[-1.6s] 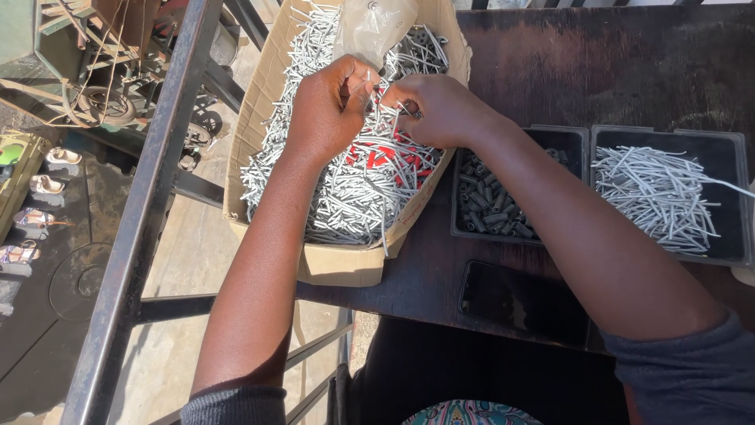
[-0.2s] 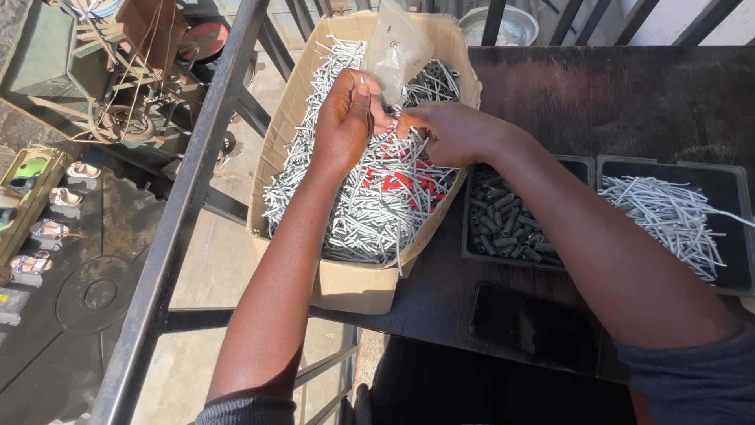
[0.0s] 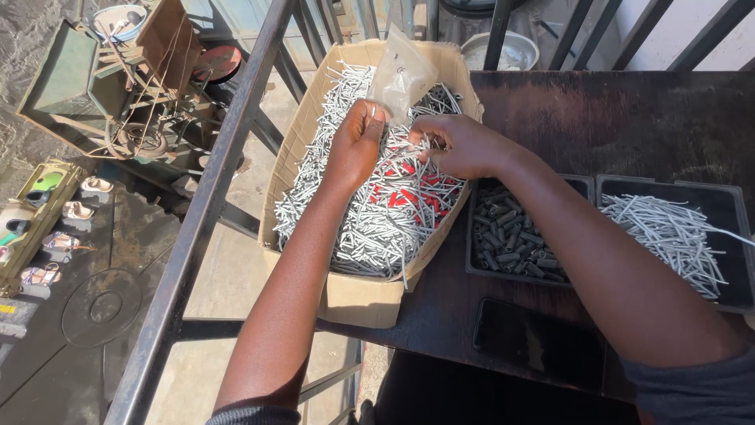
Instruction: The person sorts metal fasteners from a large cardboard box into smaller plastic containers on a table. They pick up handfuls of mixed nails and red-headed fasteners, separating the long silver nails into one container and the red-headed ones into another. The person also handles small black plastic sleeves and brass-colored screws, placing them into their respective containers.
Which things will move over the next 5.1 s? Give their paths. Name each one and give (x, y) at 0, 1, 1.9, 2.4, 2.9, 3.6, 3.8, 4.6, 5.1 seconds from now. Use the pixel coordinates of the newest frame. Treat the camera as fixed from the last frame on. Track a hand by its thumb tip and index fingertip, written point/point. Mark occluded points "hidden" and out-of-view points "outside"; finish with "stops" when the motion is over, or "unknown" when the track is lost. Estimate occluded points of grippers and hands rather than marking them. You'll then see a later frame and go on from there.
bunch of white wire pieces: (374, 113) (392, 124) (390, 111) (372, 98) (364, 101) (345, 102) (379, 106) (386, 117) (342, 102)
left hand: (375, 114)/(386, 121) (400, 124)/(408, 143) (398, 125)/(403, 134) (376, 111)/(388, 124) (368, 107)/(381, 118) (354, 110)/(360, 114) (380, 117)/(388, 128) (395, 116)/(398, 132) (351, 111)/(358, 100)
right hand: (426, 153)/(412, 136) (411, 137)/(409, 130) (405, 108)/(408, 101) (425, 124)/(423, 117) (392, 163)/(403, 169) (408, 148)/(399, 148) (404, 140)/(399, 138) (397, 116)/(390, 119) (402, 139)/(376, 136)

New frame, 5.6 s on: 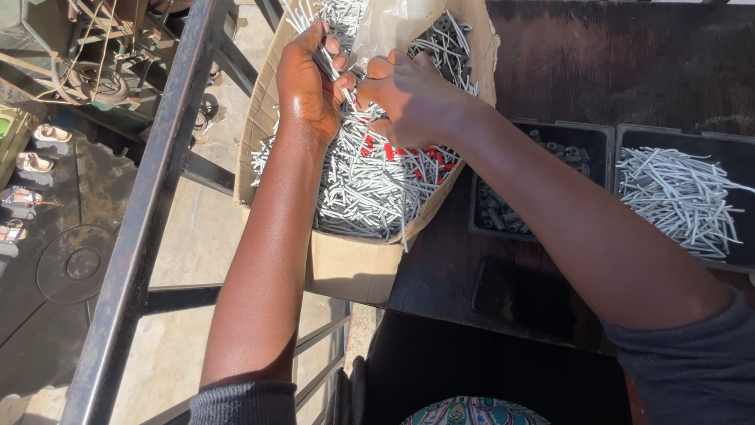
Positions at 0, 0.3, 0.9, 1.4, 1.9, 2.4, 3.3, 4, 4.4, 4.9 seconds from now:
bunch of white wire pieces: (319, 45) (320, 49) (321, 52) (318, 53) (310, 49) (319, 51) (359, 44) (349, 45) (384, 43) (388, 36)
left hand: (317, 23)/(325, 29) (319, 22)/(324, 32) (315, 25)/(322, 30) (311, 23)/(317, 26) (303, 26)/(308, 20) (283, 14)/(327, 26) (363, 41)/(342, 36) (345, 36)/(365, 39) (384, 39)/(397, 12) (388, 42)/(406, 33)
right hand: (373, 130)/(365, 108) (369, 133)/(368, 112) (352, 138)/(358, 124) (339, 171)/(357, 129) (361, 142)/(361, 115) (392, 84)/(391, 48) (378, 73)/(389, 53) (387, 57)/(391, 52) (397, 39)/(398, 27) (397, 54)/(404, 40)

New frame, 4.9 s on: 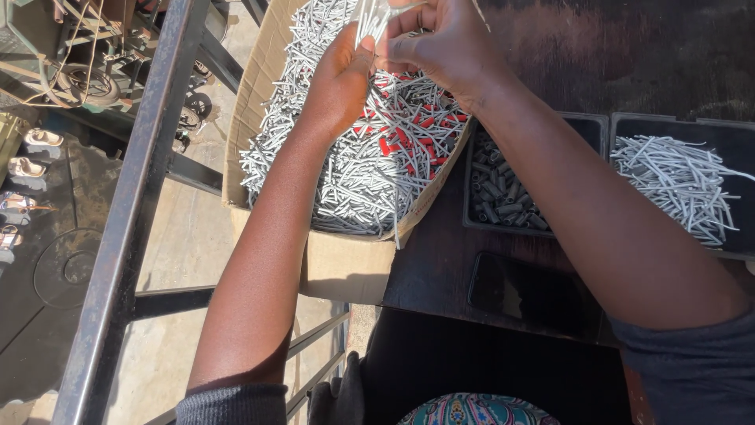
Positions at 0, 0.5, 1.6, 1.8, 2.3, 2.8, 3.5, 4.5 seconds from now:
bunch of white wire pieces: (372, 29) (349, 42) (371, 55) (374, 55) (357, 47) (340, 45) (386, 61) (336, 70)
left hand: (372, 36)/(390, 26) (344, 24)/(361, 40) (370, 37)/(389, 40) (380, 49)/(395, 47) (369, 50)/(376, 47) (353, 40)/(354, 42) (402, 65)/(406, 54) (346, 34)/(341, 39)
right hand: (381, 48)/(387, 34) (359, 102)/(400, 91) (376, 62)/(380, 55) (380, 57)/(387, 47) (399, 56)/(395, 48) (392, 105)/(392, 101) (402, 61)/(398, 62) (409, 130)/(400, 124)

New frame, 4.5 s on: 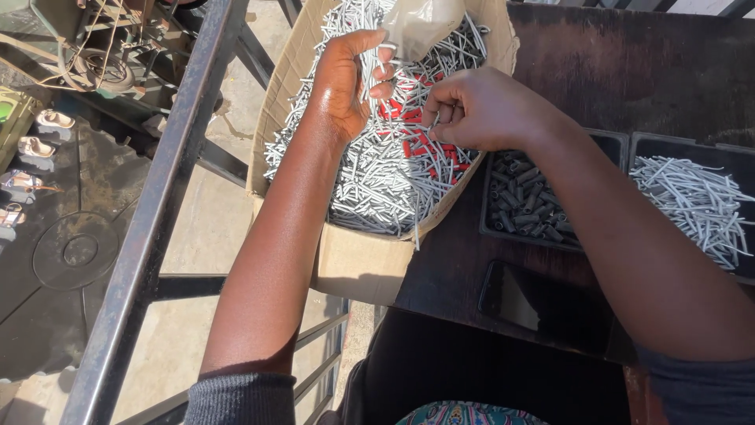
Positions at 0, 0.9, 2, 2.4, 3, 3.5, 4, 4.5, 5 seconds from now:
bunch of white wire pieces: (369, 68) (357, 72) (360, 68) (365, 74) (365, 70) (362, 66) (360, 59) (354, 48) (381, 63)
left hand: (382, 34)/(377, 39) (368, 43)/(358, 51) (368, 55)/(366, 39) (378, 55)/(365, 41) (378, 43)/(366, 34) (371, 31)/(368, 30) (366, 25)/(367, 20) (339, 5)/(369, 26) (384, 8)/(390, 30)
right hand: (435, 133)/(426, 127) (382, 208)/(370, 151) (390, 215)/(393, 170) (386, 214)/(392, 171) (386, 215)/(392, 180) (384, 201)/(396, 178) (398, 155)/(397, 114) (422, 71)/(418, 37) (427, 44)/(421, 33)

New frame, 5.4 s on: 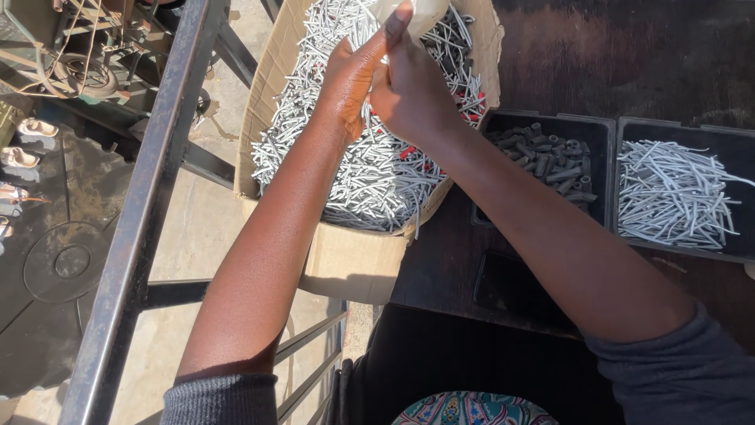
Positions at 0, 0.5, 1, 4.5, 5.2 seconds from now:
bunch of white wire pieces: (375, 71) (368, 81) (362, 43) hidden (419, 80)
left hand: (399, 22)/(342, 47) (355, 3)/(329, 40) outside unknown
right hand: (377, 70)/(377, 31) (362, 120)/(375, 48) (610, 112)/(606, 94) (582, 176)/(575, 156) (431, 127)/(428, 105)

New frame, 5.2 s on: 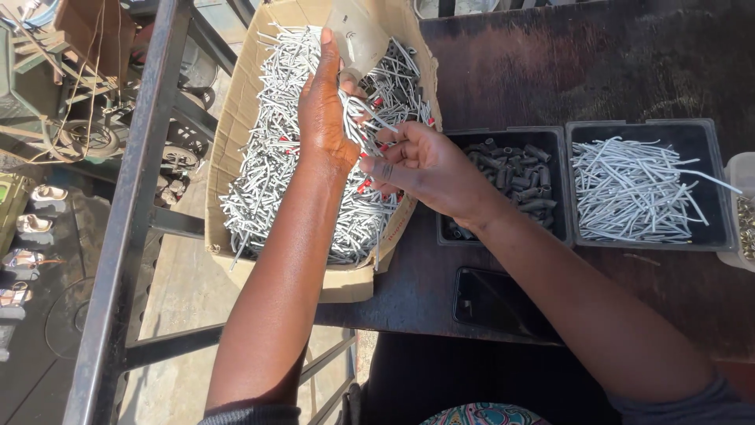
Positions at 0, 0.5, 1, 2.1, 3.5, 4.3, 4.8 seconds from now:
bunch of white wire pieces: (360, 118) (350, 110) (346, 116) (348, 122) (630, 95) (638, 181) (638, 181)
left hand: (327, 33)/(343, 49) (320, 46)/(331, 72) (307, 46)/(324, 72) (306, 37)/(325, 75) (656, 105)/(649, 106) (635, 156)/(635, 125) (387, 111)/(383, 96)
right hand: (369, 164)/(372, 140) (359, 139)/(363, 134) (358, 144)/(365, 128) (356, 139)/(368, 135) (570, 307)/(580, 265) (518, 341)/(533, 278) (513, 341)/(518, 271)

